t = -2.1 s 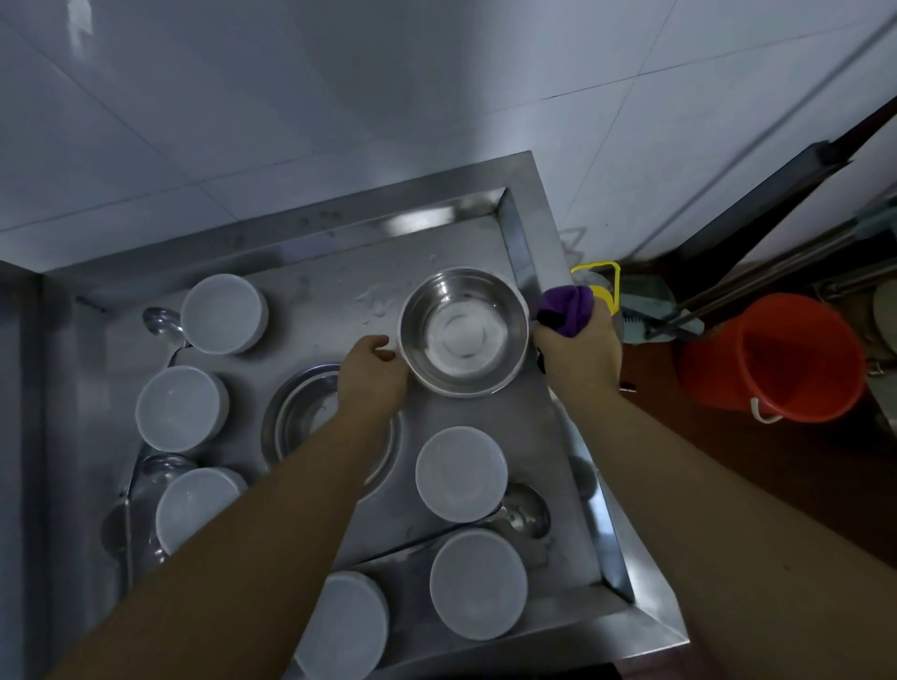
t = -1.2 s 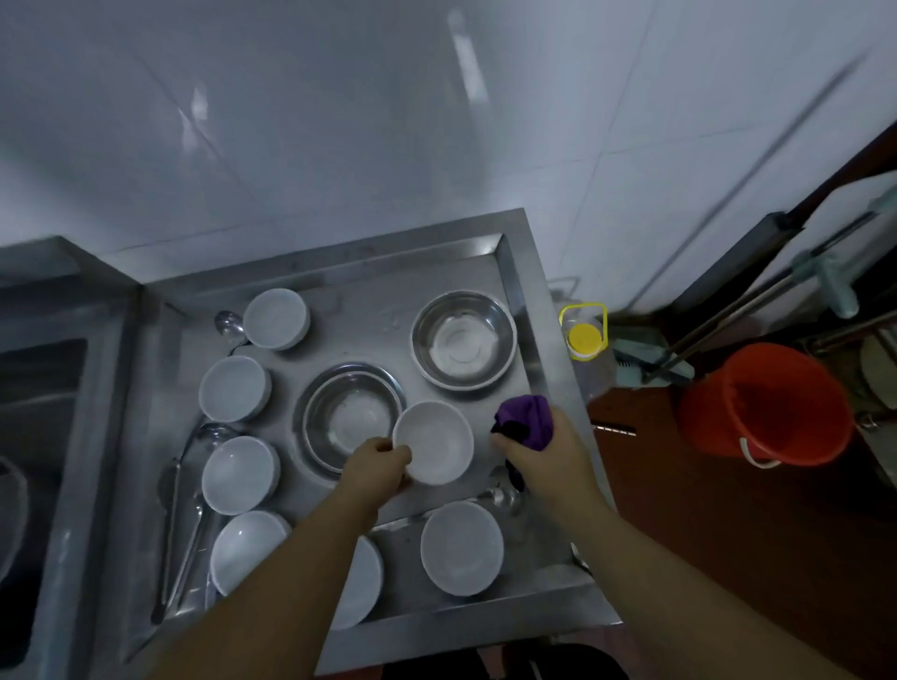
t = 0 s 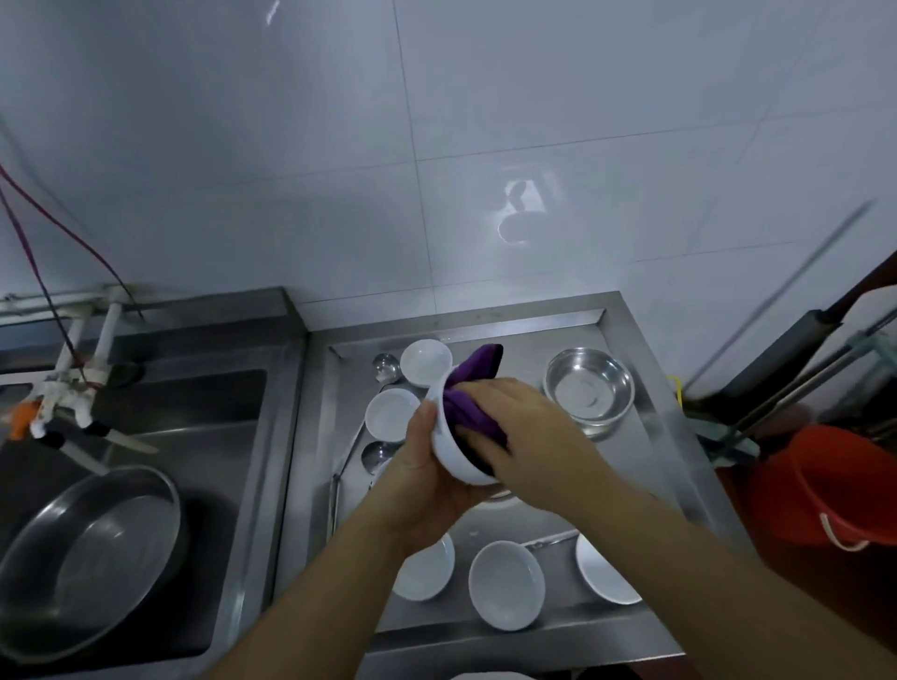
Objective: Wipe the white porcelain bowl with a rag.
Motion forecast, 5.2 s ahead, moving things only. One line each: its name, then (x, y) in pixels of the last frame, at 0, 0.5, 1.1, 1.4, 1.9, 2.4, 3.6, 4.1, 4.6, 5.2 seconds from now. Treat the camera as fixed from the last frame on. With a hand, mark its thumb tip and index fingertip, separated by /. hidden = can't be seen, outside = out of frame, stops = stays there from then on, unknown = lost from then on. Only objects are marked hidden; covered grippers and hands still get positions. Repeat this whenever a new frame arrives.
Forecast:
purple and black rag: (471, 400) (511, 397) (500, 333) (555, 399) (567, 363) (624, 412) (621, 385) (551, 362) (599, 343) (566, 378)
white porcelain bowl: (457, 435) (472, 379) (500, 386) (513, 372) (536, 366) (569, 370) (537, 365) (547, 444) (537, 374) (491, 344)
left hand: (447, 396)/(487, 398) (482, 360)/(471, 341) (498, 347)/(516, 341) (531, 364)/(498, 335) (563, 366)/(515, 323) (597, 399)/(529, 296) (495, 362)/(510, 344) (539, 392)/(547, 361) (489, 379)/(509, 351) (464, 340)/(473, 328)
right hand: (464, 429)/(453, 394) (486, 362)/(494, 386) (493, 337)/(526, 356) (517, 346)/(531, 378) (549, 323)/(520, 336) (590, 312)/(536, 323) (646, 333)/(616, 343) (535, 374)/(517, 334) (592, 279)/(578, 261) (549, 355)/(564, 338)

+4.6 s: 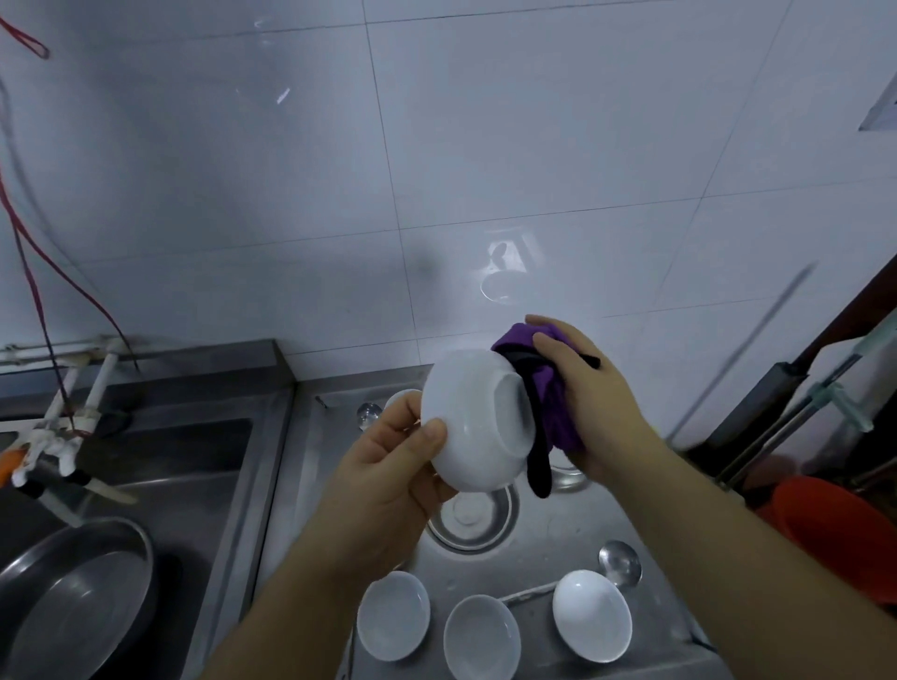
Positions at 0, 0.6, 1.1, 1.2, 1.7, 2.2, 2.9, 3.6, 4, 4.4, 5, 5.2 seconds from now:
purple and black rag: (544, 393) (511, 424) (465, 412) (471, 409) (517, 411) (519, 427) (492, 490) (484, 529) (587, 543) (650, 524) (622, 484) (611, 485)
white porcelain bowl: (476, 419) (447, 393) (460, 412) (462, 415) (474, 432) (462, 423) (438, 434) (460, 453) (545, 470) (598, 479) (592, 491) (582, 496)
left hand: (439, 424)/(459, 399) (424, 390)/(434, 380) (444, 411)/(479, 400) (451, 418)/(479, 401) (448, 431)/(466, 412) (425, 420)/(444, 405) (467, 471)/(474, 470) (404, 423)/(423, 412) (489, 460)/(503, 455) (550, 484)/(558, 480) (557, 510)/(564, 501) (554, 516)/(557, 507)
right hand: (535, 337)/(524, 322) (494, 403)/(509, 388) (445, 422)/(442, 381) (445, 405)/(442, 374) (505, 355)/(502, 347) (504, 424)/(500, 396) (475, 413)/(485, 415) (518, 436)/(492, 434) (580, 469)/(574, 469) (627, 483)/(633, 472) (617, 495)/(619, 480) (607, 500)/(613, 484)

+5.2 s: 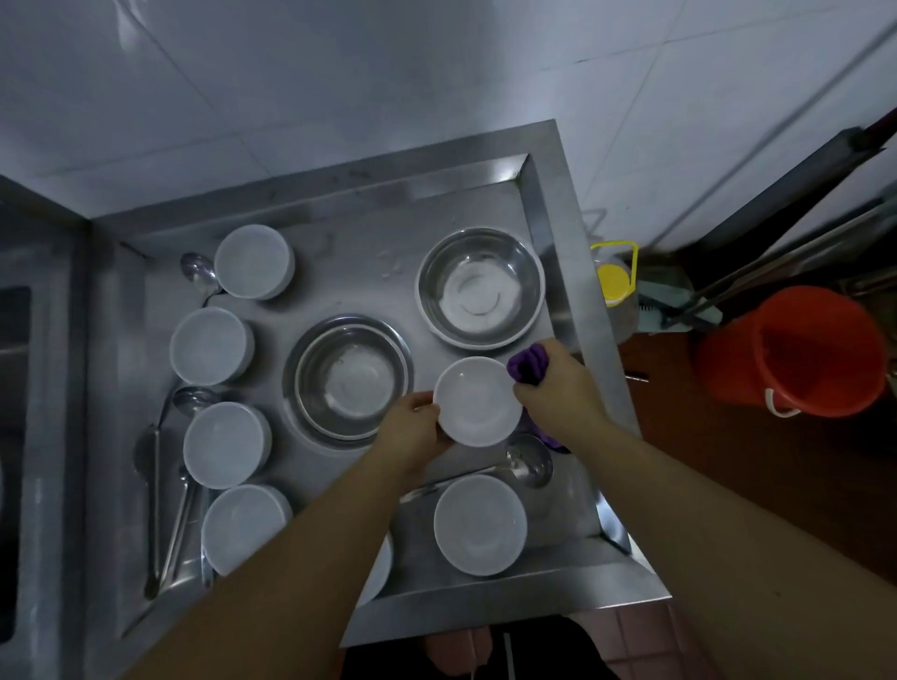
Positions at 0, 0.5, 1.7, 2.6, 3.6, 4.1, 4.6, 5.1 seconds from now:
purple and black rag: (530, 372) (534, 375) (411, 456) outside outside outside outside outside
white porcelain bowl: (476, 401) (470, 401) hidden outside stops
white porcelain bowl: (479, 524) (479, 524) (376, 484) outside outside outside outside outside
left hand: (447, 412)/(451, 401) (431, 412)/(427, 404) (339, 511)/(357, 495) outside unknown
right hand: (522, 391)/(531, 372) (524, 390)/(536, 380) (382, 438)/(406, 402) outside outside outside outside outside

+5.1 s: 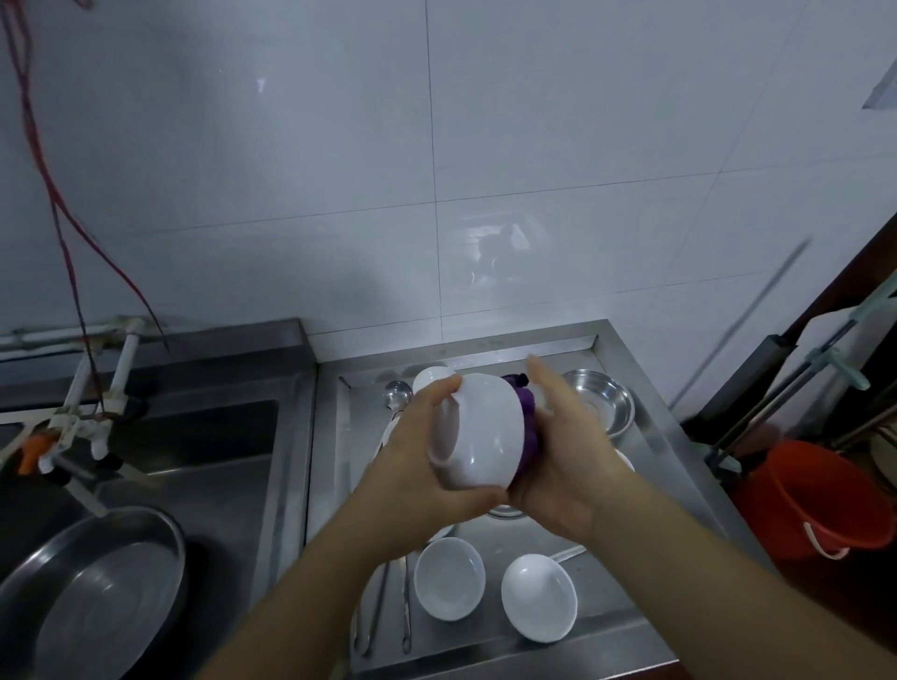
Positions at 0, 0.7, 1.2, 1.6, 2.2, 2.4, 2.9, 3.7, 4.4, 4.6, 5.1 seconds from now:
purple and black rag: (527, 428) (546, 483) (559, 432) (500, 403) (533, 405) (530, 422) (534, 410) (519, 417) (487, 418) (497, 394) (529, 419)
white porcelain bowl: (479, 430) (508, 424) (477, 426) (471, 454) (467, 422) (463, 397) (465, 396) (469, 370) (456, 368) (454, 375) (495, 406)
left hand: (510, 501)/(465, 379) (453, 417)/(478, 415) (457, 411)/(467, 390) (475, 427)/(486, 411) (449, 423)/(463, 400) (441, 401)/(452, 370) (438, 394)/(453, 363) (472, 400)/(482, 360) (454, 387)/(478, 378) (454, 397)/(478, 398) (485, 443)/(493, 451)
right hand: (517, 368)/(466, 393) (569, 369)/(516, 383) (574, 383)/(555, 395) (489, 414)/(468, 378) (523, 359)/(511, 359) (527, 370)/(499, 370) (524, 364)/(495, 364) (520, 367)/(482, 372) (493, 379)/(486, 379) (486, 372)/(481, 364) (498, 376)/(487, 392)

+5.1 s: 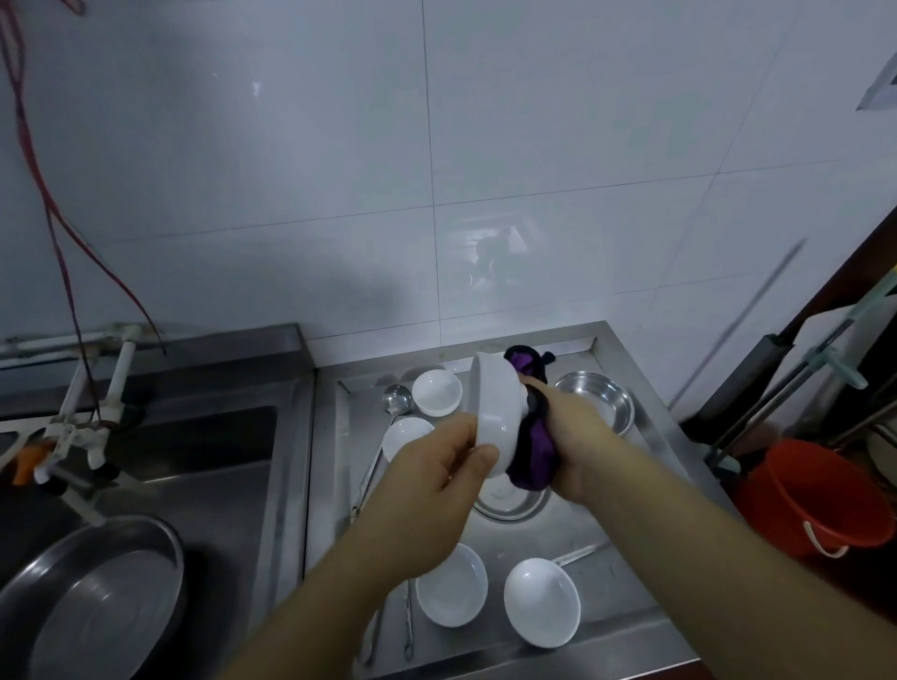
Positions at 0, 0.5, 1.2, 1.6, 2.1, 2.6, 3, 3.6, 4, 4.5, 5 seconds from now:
purple and black rag: (531, 425) (538, 445) (586, 476) (649, 475) (680, 471) (658, 464) (645, 468) (652, 467) (637, 463) (572, 539) (581, 538)
white porcelain bowl: (498, 412) (487, 402) (529, 427) (587, 441) (628, 463) (617, 466) (608, 470) stops
left hand: (488, 450)/(496, 458) (495, 451)/(496, 446) (480, 432)/(500, 420) (549, 442)/(566, 422) (597, 462)/(595, 455) (589, 474)/(589, 465) (579, 475)/(579, 465) (580, 477)/(571, 469) (541, 511)/(532, 504) (512, 598)/(506, 585) (529, 610)/(524, 613)
right hand: (500, 381)/(489, 398) (526, 361)/(506, 390) (568, 409)/(549, 416) (626, 433)/(626, 434) (662, 460)/(666, 452) (647, 458)/(653, 454) (639, 465)/(640, 459) (644, 461)/(648, 457) (634, 465)/(638, 461) (574, 541)/(575, 539) (576, 538)/(580, 532)

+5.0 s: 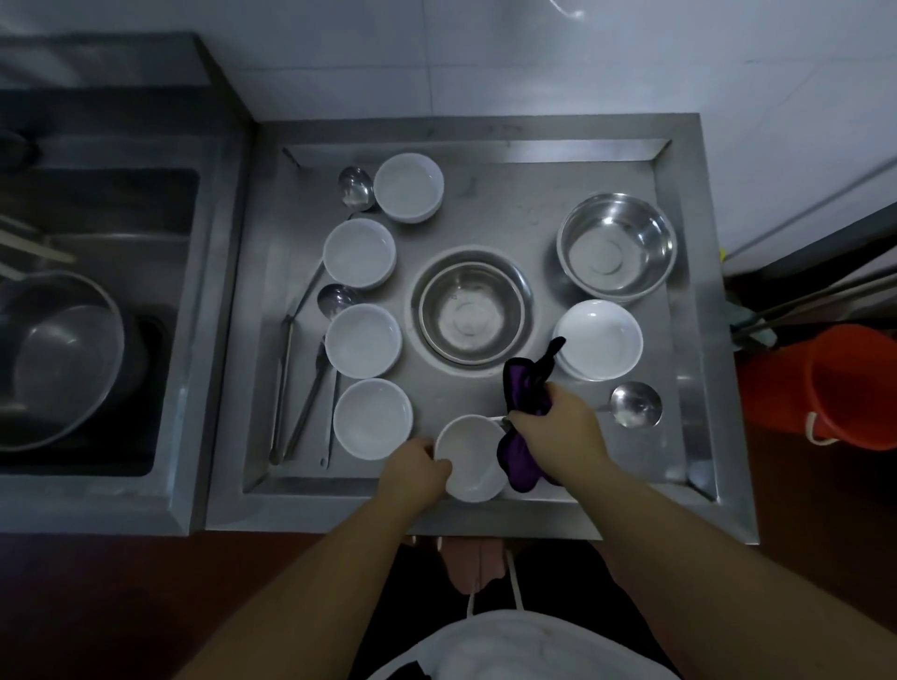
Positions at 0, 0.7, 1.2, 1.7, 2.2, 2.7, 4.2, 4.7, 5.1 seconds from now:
purple and black rag: (523, 418) (410, 300) (178, 307) (202, 382) (252, 305) (159, 290) (328, 359) (309, 395) (320, 407)
white porcelain bowl: (472, 457) (396, 360) (282, 354) (251, 401) (181, 333) (170, 356) (242, 343) (230, 347) (248, 313)
left hand: (445, 464)/(442, 462) (368, 383)/(391, 364) (202, 312)/(314, 311) (168, 339)/(308, 315) (63, 410)/(229, 223) outside/(268, 269) (196, 514)/(129, 204) (141, 423)/(168, 179) (98, 304)/(223, 276)
right hand: (517, 416)/(523, 411) (401, 296)/(418, 282) (161, 326)/(121, 266) (259, 419)/(149, 353) (266, 314)/(294, 345) (118, 307)/(166, 300) (236, 314)/(215, 311) (204, 268)/(177, 255) (249, 278)/(237, 253)

